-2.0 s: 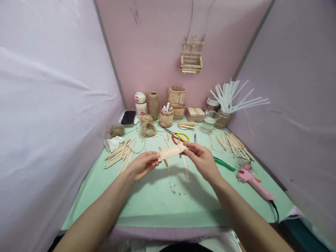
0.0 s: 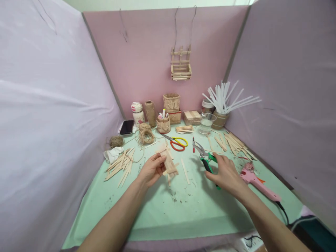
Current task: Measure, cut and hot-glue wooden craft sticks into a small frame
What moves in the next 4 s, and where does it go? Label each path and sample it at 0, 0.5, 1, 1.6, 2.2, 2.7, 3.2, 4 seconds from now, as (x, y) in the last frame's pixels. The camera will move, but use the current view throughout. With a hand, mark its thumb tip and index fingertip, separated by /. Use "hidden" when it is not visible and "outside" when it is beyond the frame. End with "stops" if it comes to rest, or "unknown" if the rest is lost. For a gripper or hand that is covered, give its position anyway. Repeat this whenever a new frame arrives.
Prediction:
wooden craft stick panel: (169, 162) (167, 161) (167, 161) (165, 156) (159, 152) (158, 152) (161, 157) (161, 156)
green-handled pruning shears: (207, 160) (181, 172) (181, 171) (202, 167) (212, 168) stops
red and yellow scissors: (174, 141) (174, 141) (174, 141) (174, 141) (173, 142) (186, 146) (176, 158) (175, 157)
left hand: (168, 156)/(165, 156) (171, 160)/(171, 159) (171, 159)/(171, 159) (163, 153)/(161, 152) (157, 149)/(156, 149) (157, 150)/(156, 149) (160, 153)/(159, 150) (161, 153)/(160, 151)
right hand: (208, 169)/(210, 153) (189, 185)/(186, 160) (189, 183)/(186, 160) (202, 176)/(207, 163) (174, 147)/(177, 143) (180, 156)/(184, 148) (173, 163)/(180, 158) (175, 160)/(181, 159)

